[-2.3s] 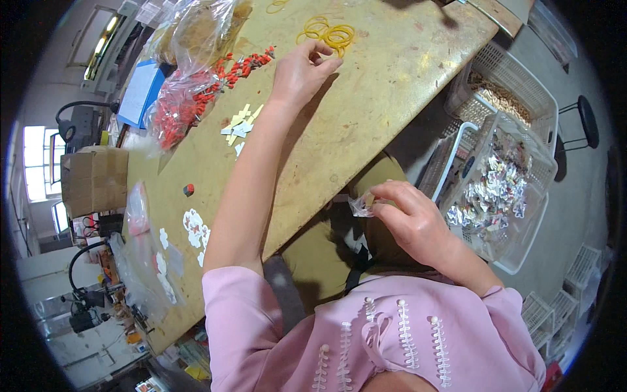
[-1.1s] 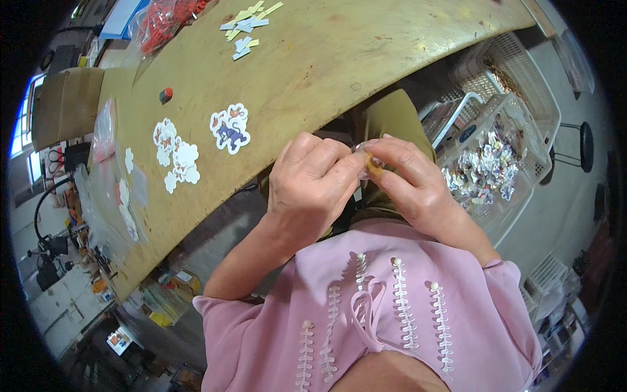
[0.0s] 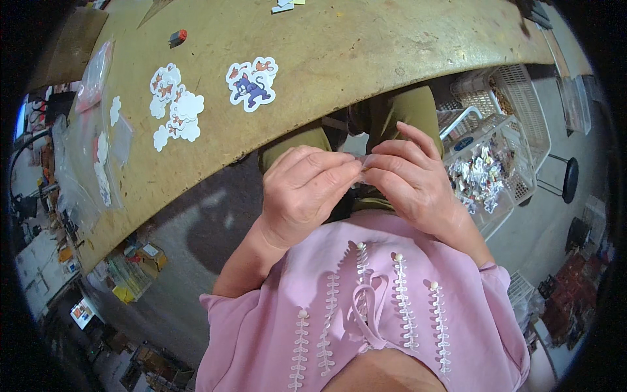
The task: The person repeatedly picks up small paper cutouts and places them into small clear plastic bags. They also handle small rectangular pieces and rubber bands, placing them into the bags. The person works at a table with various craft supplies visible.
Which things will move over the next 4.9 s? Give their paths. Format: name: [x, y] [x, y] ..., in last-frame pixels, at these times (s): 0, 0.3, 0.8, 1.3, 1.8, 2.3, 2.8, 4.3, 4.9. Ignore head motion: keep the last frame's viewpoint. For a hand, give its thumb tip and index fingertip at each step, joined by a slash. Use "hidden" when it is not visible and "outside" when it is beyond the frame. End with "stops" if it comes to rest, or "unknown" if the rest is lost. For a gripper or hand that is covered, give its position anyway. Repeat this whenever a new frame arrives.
small clear zip bag with cutouts and parts: [361, 165] [364, 164] [364, 175] [364, 167] [345, 171] [376, 161] [365, 165] hidden hidden
yellow rubber band: hidden hidden hidden [366, 164] [366, 169] [367, 174] [368, 178] hidden hidden
small clear zip bag: hidden hidden hidden hidden hidden hidden hidden [136, 124] [113, 151]
left hand: [350, 174]/[354, 166] [355, 175]/[356, 167] [354, 172]/[354, 167] [341, 151]/[346, 150] [353, 165]/[347, 162] [340, 163]/[342, 162] [361, 162]/[368, 147] [128, 129]/[127, 133] [120, 158]/[117, 157]
right hand: [376, 184]/[371, 173] [378, 185]/[374, 173] [372, 191]/[370, 176] [387, 158]/[385, 148] [365, 167]/[367, 161] [407, 170]/[405, 164] [397, 162]/[395, 150] [463, 133]/[459, 126] [434, 111]/[427, 105]

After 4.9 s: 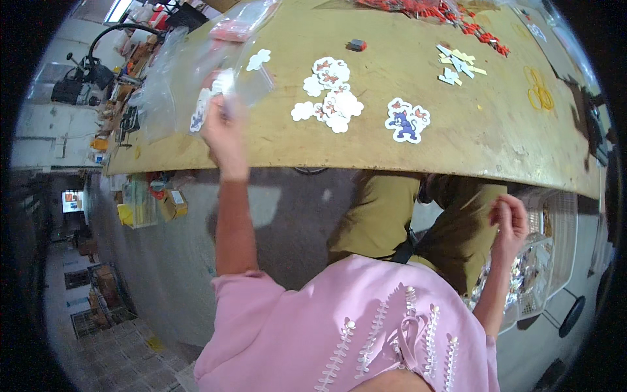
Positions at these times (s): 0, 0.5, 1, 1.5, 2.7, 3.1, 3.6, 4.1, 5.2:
small clear zip bag: [235, 96] [409, 220] [426, 216] [435, 214] [411, 224] [407, 222] [407, 221] [414, 218] [405, 230]
purple cat paper cutout: [404, 126] [404, 126] [404, 126] [404, 126] [404, 126] [402, 138] [396, 154] [397, 140] hidden
left hand: [238, 106]/[235, 104] [393, 217]/[391, 216] [418, 224]/[413, 218] [416, 230]/[409, 227] [393, 175]/[394, 140] [388, 173]/[396, 134] [387, 167]/[393, 143] [374, 154]/[378, 150] [396, 226]/[403, 221]
right hand: [498, 204]/[495, 197] [417, 226]/[413, 233] [424, 219]/[427, 229] [448, 203]/[447, 215] [429, 242]/[422, 232] [424, 241]/[418, 229] [421, 241]/[415, 229] [427, 240]/[424, 227] [411, 243]/[411, 231]

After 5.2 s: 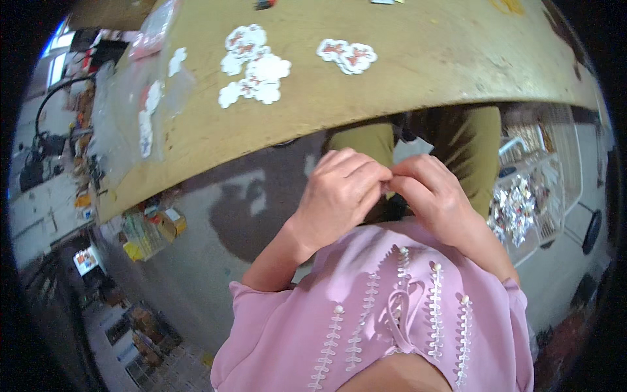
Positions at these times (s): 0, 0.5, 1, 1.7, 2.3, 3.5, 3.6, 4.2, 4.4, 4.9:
small clear zip bag: [388, 186] [398, 179] [400, 176] [400, 173] [397, 176] [391, 159] [391, 158] [394, 154] [400, 156] [407, 174]
brown mouse paper cutout: hidden hidden [267, 73] [264, 64] [264, 83] [399, 173] [400, 172] [397, 174] [388, 166] hidden
left hand: [376, 183]/[383, 177] [275, 82]/[265, 67] [273, 75]/[266, 64] [258, 73]/[256, 67] [270, 90]/[266, 77] [382, 182]/[394, 176] [381, 183]/[394, 176] [381, 183]/[392, 165] [378, 178]/[385, 165] [393, 180]/[397, 173]
right hand: [400, 199]/[395, 186] [418, 190]/[407, 181] [422, 191]/[412, 180] [420, 183]/[415, 175] [418, 185]/[411, 178] [409, 198]/[412, 181] [409, 197]/[413, 181] [410, 194]/[408, 174] stops

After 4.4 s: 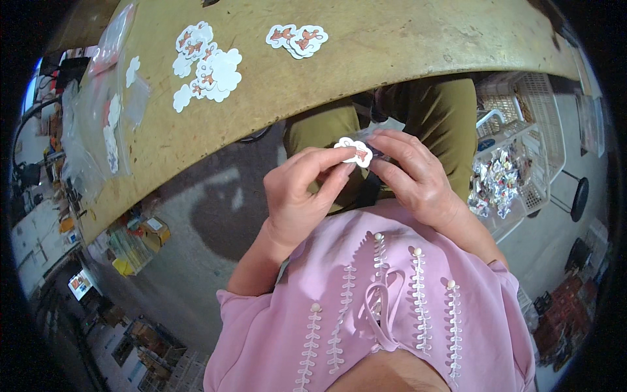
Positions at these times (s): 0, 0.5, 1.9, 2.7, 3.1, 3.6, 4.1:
small clear zip bag: [366, 140] [376, 158] [384, 133] [405, 131] [400, 132] [401, 132] [405, 128]
small red and gray piece: [210, 2] [210, 2] [395, 135] hidden hidden hidden hidden
small rectangular paper strip: hidden hidden hidden outside outside outside [407, 127]
left hand: [345, 166]/[350, 152] [361, 166]/[364, 158] [370, 138]/[392, 117] outside outside [306, 2]/outside [401, 128]/[406, 118]
right hand: [380, 179]/[377, 161] [381, 183]/[375, 162] [396, 158]/[400, 140] [416, 158]/[417, 144] [411, 155]/[411, 142] [415, 156]/[415, 145] [411, 155]/[417, 140]

